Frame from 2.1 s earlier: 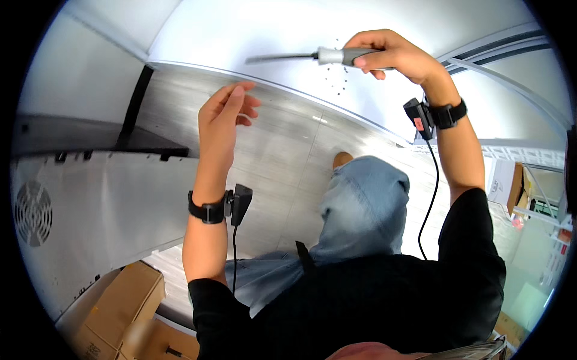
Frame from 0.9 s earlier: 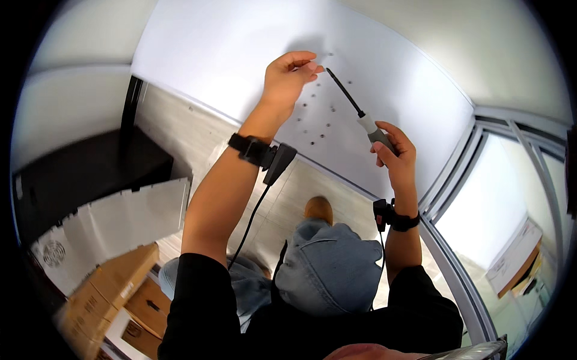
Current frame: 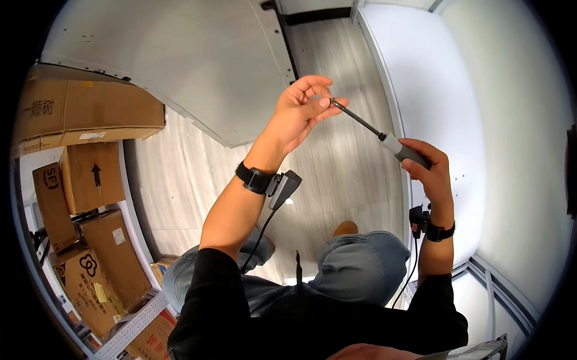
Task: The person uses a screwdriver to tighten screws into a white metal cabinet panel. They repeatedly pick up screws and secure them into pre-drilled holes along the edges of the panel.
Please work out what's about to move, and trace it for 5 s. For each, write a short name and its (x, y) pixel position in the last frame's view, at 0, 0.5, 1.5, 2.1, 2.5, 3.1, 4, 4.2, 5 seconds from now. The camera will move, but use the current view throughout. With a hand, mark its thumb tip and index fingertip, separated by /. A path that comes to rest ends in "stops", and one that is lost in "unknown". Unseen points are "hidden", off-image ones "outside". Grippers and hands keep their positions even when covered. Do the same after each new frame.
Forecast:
gray and white screwdriver: (389, 142) (345, 103) (274, 33) (267, 32) (260, 23) (273, 2) (276, 14) (287, 7) (279, 28)
small metal screw: (330, 100) (280, 49) outside outside outside outside outside outside outside
left hand: (329, 98)/(332, 84) (261, 41)/(272, 29) outside outside outside outside outside outside outside
right hand: (405, 164)/(403, 144) (376, 148)/(391, 114) (271, 103)/(302, 82) (259, 106)/(290, 80) (256, 93)/(290, 65) (285, 113)/(332, 38) (276, 84)/(323, 60) (329, 59)/(320, 69) (312, 83)/(300, 97)

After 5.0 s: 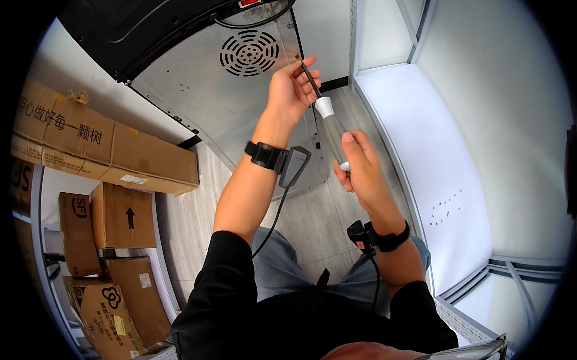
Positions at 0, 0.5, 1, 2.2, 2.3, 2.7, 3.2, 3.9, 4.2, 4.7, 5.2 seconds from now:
gray and white screwdriver: (325, 106) (427, 141) (449, 227) (439, 222) (436, 216) (429, 195) (367, 143) (324, 133) (325, 131) stops
small metal screw: hidden hidden hidden (440, 184) (431, 177) (401, 161) (321, 119) (308, 83) stops
left hand: (297, 64)/(314, 60) (386, 103)/(397, 107) (457, 196)/(456, 196) (440, 180)/(441, 185) (430, 172)/(433, 177) (399, 155)/(404, 160) (317, 118)/(325, 118) (304, 88)/(313, 87) (305, 86)/(314, 87) (308, 88)/(319, 89) (309, 87)/(321, 89)
right hand: (345, 133)/(337, 144) (448, 158)/(441, 158) (448, 238)/(445, 237) (444, 232)/(440, 229) (442, 226)/(438, 223) (439, 204)/(434, 202) (388, 165)/(395, 146) (323, 160)/(338, 151) (325, 158)/(339, 150) (324, 154)/(333, 152) (332, 156)/(337, 148)

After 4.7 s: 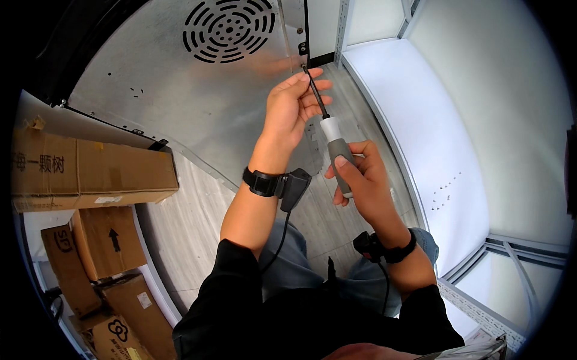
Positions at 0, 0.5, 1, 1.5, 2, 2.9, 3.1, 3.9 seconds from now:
gray and white screwdriver: (330, 127) (331, 124) (331, 125) (332, 125) (330, 122) (354, 132) (409, 151) (452, 213)
left hand: (305, 73)/(319, 74) (307, 72)/(321, 73) (315, 76)/(321, 78) (315, 76)/(322, 77) (302, 73)/(321, 70) (315, 74)/(330, 71) (369, 98)/(380, 102) (453, 172)/(453, 166)
right hand: (336, 162)/(345, 155) (346, 163)/(348, 149) (338, 167)/(348, 152) (339, 162)/(341, 151) (353, 153)/(333, 163) (376, 167)/(365, 154) (423, 182)/(422, 163) (452, 225)/(449, 219)

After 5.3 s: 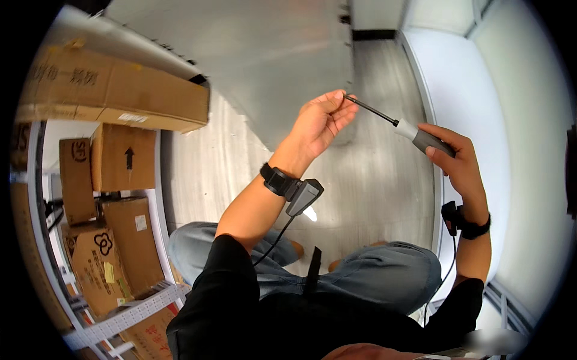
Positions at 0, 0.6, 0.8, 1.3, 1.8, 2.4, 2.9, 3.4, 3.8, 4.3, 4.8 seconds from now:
gray and white screwdriver: (406, 129) (234, 117) (212, 107) (192, 99) (190, 98) (191, 97) (182, 97) (188, 94) (188, 95) (184, 91) (185, 90)
small metal screw: (344, 94) (216, 68) (199, 54) (191, 38) (193, 38) (183, 38) (177, 38) (179, 38) (181, 39) (176, 39) (175, 38)
left hand: (338, 95)/(345, 96) (212, 69)/(220, 70) (195, 56)/(204, 54) (187, 43)/(196, 41) (188, 44)/(199, 41) (189, 42)/(197, 40) (185, 47)/(196, 46) (188, 46)/(199, 52) (192, 49)/(199, 55) (192, 46)/(198, 52) (190, 40)/(205, 35)
right hand: (429, 151)/(422, 131) (236, 146)/(247, 124) (209, 136)/(224, 114) (186, 129)/(201, 109) (184, 128)/(200, 108) (185, 128)/(199, 107) (176, 124)/(190, 110) (176, 121)/(194, 118) (173, 125)/(198, 118) (180, 114)/(187, 123) (195, 108)/(177, 122)

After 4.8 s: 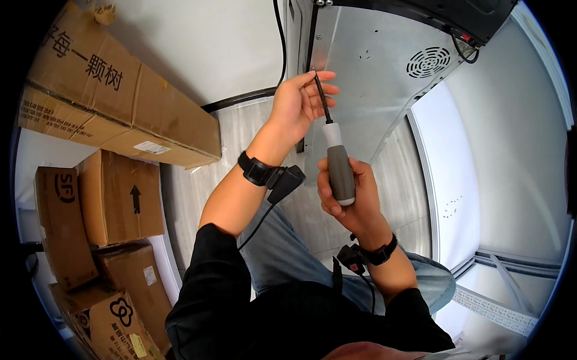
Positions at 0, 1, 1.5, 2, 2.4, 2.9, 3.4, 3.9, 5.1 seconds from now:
gray and white screwdriver: (332, 134) (480, 191) (459, 220) (454, 220) (455, 207) (444, 178) (374, 169) (318, 155) (318, 148)
small metal screw: hidden hidden (463, 194) (456, 192) (461, 180) (423, 152) (333, 135) (308, 97) (311, 94)
left hand: (312, 74)/(333, 76) (457, 161)/(458, 159) (452, 193)/(451, 188) (451, 191)/(451, 189) (457, 177)/(456, 178) (415, 148)/(417, 149) (324, 132)/(328, 134) (302, 96)/(312, 96) (306, 101)/(313, 98)
right hand: (353, 155)/(322, 166) (492, 198)/(484, 194) (459, 228)/(457, 224) (454, 227)/(452, 224) (457, 216)/(455, 212) (450, 188)/(449, 179) (385, 186)/(387, 173) (319, 177)/(322, 170) (324, 167)/(320, 164)

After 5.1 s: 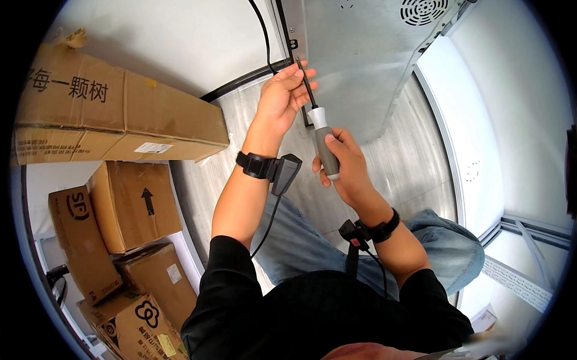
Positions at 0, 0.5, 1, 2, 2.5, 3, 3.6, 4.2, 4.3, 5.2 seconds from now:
gray and white screwdriver: (317, 117) (317, 116) (317, 113) (323, 124) (465, 154) (474, 188) (468, 202) (469, 189) (464, 177) (437, 131)
small metal screw: hidden hidden hidden hidden hidden hidden hidden (473, 159) (466, 146) (402, 111)
left hand: (297, 70)/(305, 66) (309, 72)/(313, 74) (300, 72)/(313, 71) (292, 61)/(306, 60) (428, 117)/(430, 118) (471, 157)/(470, 157) (470, 169)/(468, 167) (473, 152)/(473, 156) (465, 142)/(466, 146) (399, 109)/(405, 111)
right hand: (327, 137)/(323, 135) (337, 139)/(318, 152) (341, 140)/(317, 147) (338, 156)/(321, 162) (472, 174)/(469, 170) (476, 197)/(473, 193) (468, 209)/(466, 206) (471, 197)/(469, 193) (469, 186)/(465, 182) (447, 138)/(445, 133)

